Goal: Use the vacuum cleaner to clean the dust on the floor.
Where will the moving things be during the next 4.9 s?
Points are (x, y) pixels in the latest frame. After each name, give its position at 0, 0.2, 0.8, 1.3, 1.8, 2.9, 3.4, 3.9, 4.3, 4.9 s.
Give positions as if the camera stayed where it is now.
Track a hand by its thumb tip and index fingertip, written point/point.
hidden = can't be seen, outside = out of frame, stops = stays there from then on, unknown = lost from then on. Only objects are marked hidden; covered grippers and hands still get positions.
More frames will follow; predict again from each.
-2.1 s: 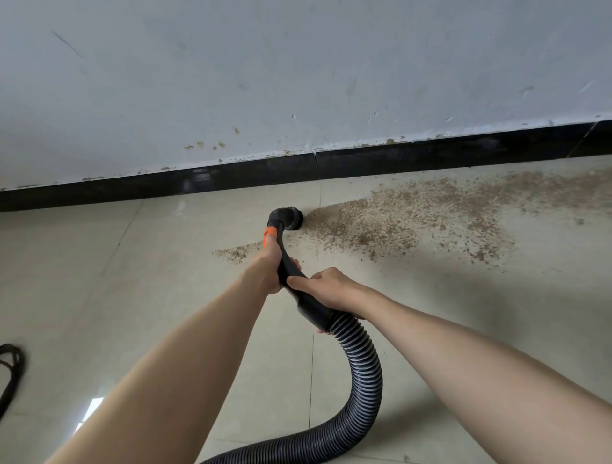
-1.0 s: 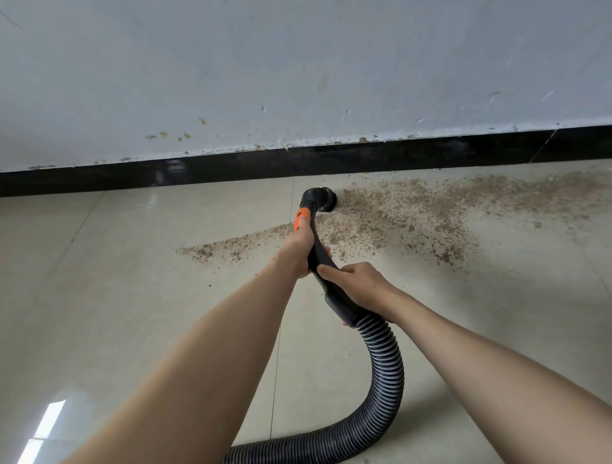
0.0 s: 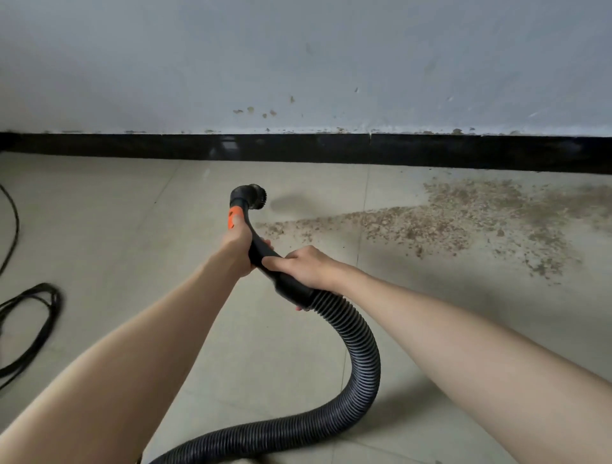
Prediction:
black vacuum hose with handle and brush nozzle: (266, 257) (233, 278) (253, 284) (278, 294) (304, 294) (412, 280) (417, 245) (457, 251) (495, 256) (484, 246)
left hand: (246, 202)/(258, 233) (217, 230)/(231, 259) (238, 233)/(257, 265) (261, 238)/(278, 269) (287, 233)/(302, 264) (399, 216)/(402, 247) (395, 191)/(404, 222) (436, 195)/(438, 224) (480, 201)/(473, 224) (471, 186)/(465, 215)
right hand: (260, 262)/(282, 282) (227, 286)/(253, 301) (248, 295)/(274, 315) (273, 303)/(298, 324) (297, 303)/(323, 322) (409, 285)/(428, 314) (418, 246)/(438, 267) (456, 253)/(480, 276) (495, 258)/(511, 283) (483, 250)/(497, 275)

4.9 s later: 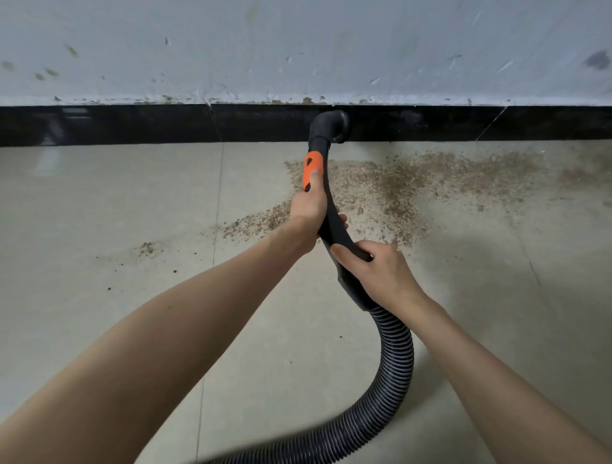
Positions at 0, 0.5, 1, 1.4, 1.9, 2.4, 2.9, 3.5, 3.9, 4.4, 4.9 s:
black vacuum hose with handle and brush nozzle: (336, 235) (115, 363) (52, 422) (83, 402) (151, 386) (168, 365) (79, 451) outside (161, 432) outside outside
left hand: (319, 167)/(323, 198) (62, 265)/(110, 286) outside/(44, 353) (20, 321)/(74, 334) (105, 297)/(146, 317) (139, 275)/(168, 300) (8, 369)/(63, 374) (93, 372)/(134, 386) (120, 336)/(147, 358) (149, 369)/(172, 408) (110, 412)/(146, 435)
right hand: (331, 244)/(344, 271) (97, 390)/(150, 406) (22, 458)/(91, 457) (50, 432)/(114, 439) (115, 425)/(163, 439) (136, 402)/(180, 421) outside outside outside outside outside

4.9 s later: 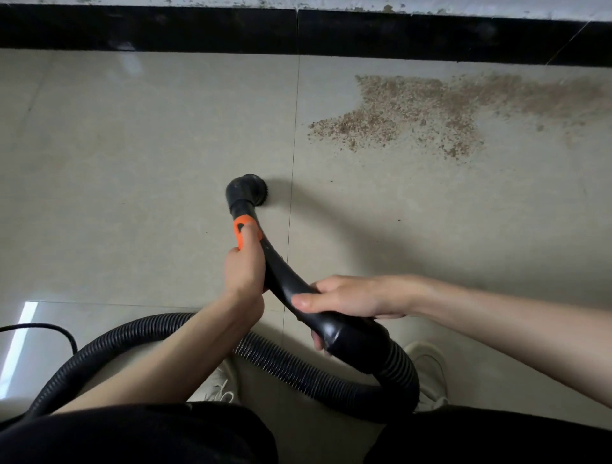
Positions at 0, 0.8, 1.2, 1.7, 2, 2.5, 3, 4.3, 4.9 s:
black vacuum hose with handle and brush nozzle: (286, 284) (304, 260) (272, 220) (227, 224) (281, 247) (317, 235) (348, 201) (352, 193) (347, 233)
left hand: (249, 220)/(268, 245) (279, 232)/(289, 250) (242, 192)/(253, 216) (197, 198)/(213, 209) (247, 215)/(262, 232) (294, 198)/(312, 224) (338, 162)/(346, 188) (341, 136)/(351, 165) (323, 173)/(330, 200)
right hand: (286, 298)/(307, 320) (301, 268)/(327, 275) (264, 223)/(291, 232) (218, 231)/(248, 237) (278, 256)/(306, 267) (310, 242)/(335, 260) (339, 203)/(358, 227) (351, 198)/(376, 227) (353, 241)/(383, 269)

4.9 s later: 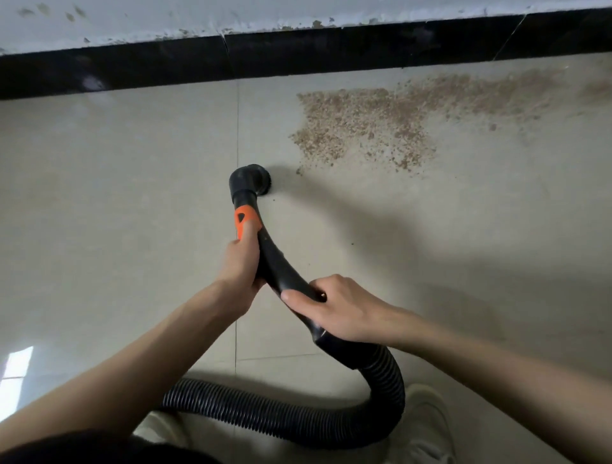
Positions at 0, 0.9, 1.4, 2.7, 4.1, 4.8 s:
black vacuum hose with handle and brush nozzle: (281, 276) (266, 329) (303, 331) (346, 334) (315, 202) (326, 156)
left hand: (253, 212)/(266, 238) (235, 268)/(250, 283) (279, 266)/(287, 284) (350, 251)/(348, 275) (292, 156)/(299, 173) (305, 94)/(308, 128)
right hand: (280, 289)/(317, 317) (268, 350)/(311, 377) (303, 356)/(337, 387) (337, 363)/(343, 414) (314, 208)/(342, 233) (334, 165)/(353, 180)

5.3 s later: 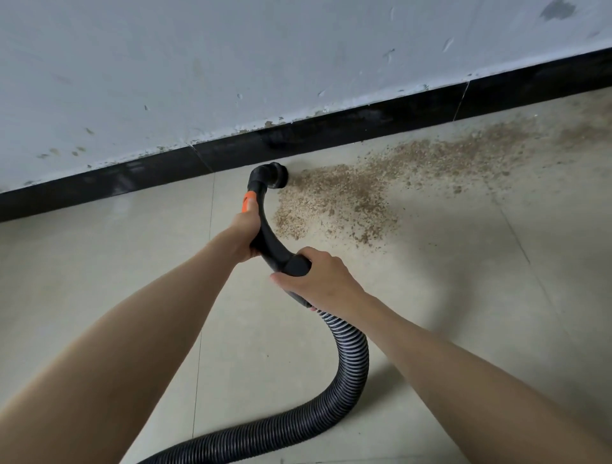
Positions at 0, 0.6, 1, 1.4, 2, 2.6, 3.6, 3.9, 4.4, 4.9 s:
black vacuum hose with handle and brush nozzle: (275, 255) (321, 236) (330, 233) (270, 231) (202, 264) (207, 286) (267, 261) (287, 256) (336, 248) (257, 241)
left hand: (255, 191)/(264, 223) (308, 175)/(316, 203) (319, 173)/(334, 205) (263, 154)/(278, 187) (192, 183)/(213, 214) (214, 224)/(216, 248) (265, 197)/(272, 228) (285, 193)/(292, 226) (330, 184)/(334, 215) (249, 188)/(260, 214)
right hand: (271, 273)/(294, 274) (316, 256)/(341, 271) (320, 252)/(342, 269) (261, 283)/(289, 296) (185, 287)/(204, 302) (184, 308)/(205, 322) (252, 281)/(275, 301) (277, 275)/(300, 299) (333, 264)/(352, 291) (253, 254)/(279, 277)

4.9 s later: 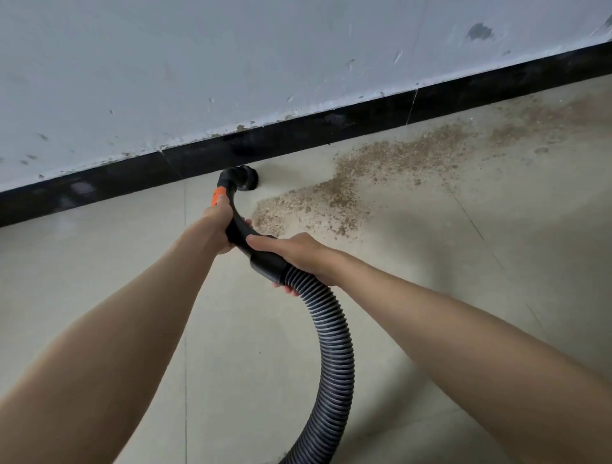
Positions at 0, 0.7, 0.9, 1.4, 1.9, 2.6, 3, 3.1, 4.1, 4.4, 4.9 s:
black vacuum hose with handle and brush nozzle: (242, 235) (239, 272) (246, 269) (291, 256) (326, 243) (224, 275) (224, 305) (233, 309) (284, 294) (313, 283) (348, 277)
left hand: (229, 186)/(239, 213) (228, 216)/(239, 242) (238, 213)/(246, 240) (281, 200)/(286, 226) (317, 186)/(320, 216) (208, 219)/(218, 244) (210, 239)/(222, 265) (217, 242)/(229, 268) (267, 225)/(275, 255) (295, 215)/(299, 243) (330, 206)/(331, 236)
right hand: (244, 243)/(268, 267) (231, 286)/(263, 317) (238, 285)/(271, 313) (290, 268)/(316, 299) (328, 254)/(346, 285) (225, 288)/(257, 314) (221, 327)/(259, 346) (230, 332)/(266, 351) (285, 315)/(312, 344) (319, 304)/(338, 333) (353, 294)/(367, 324)

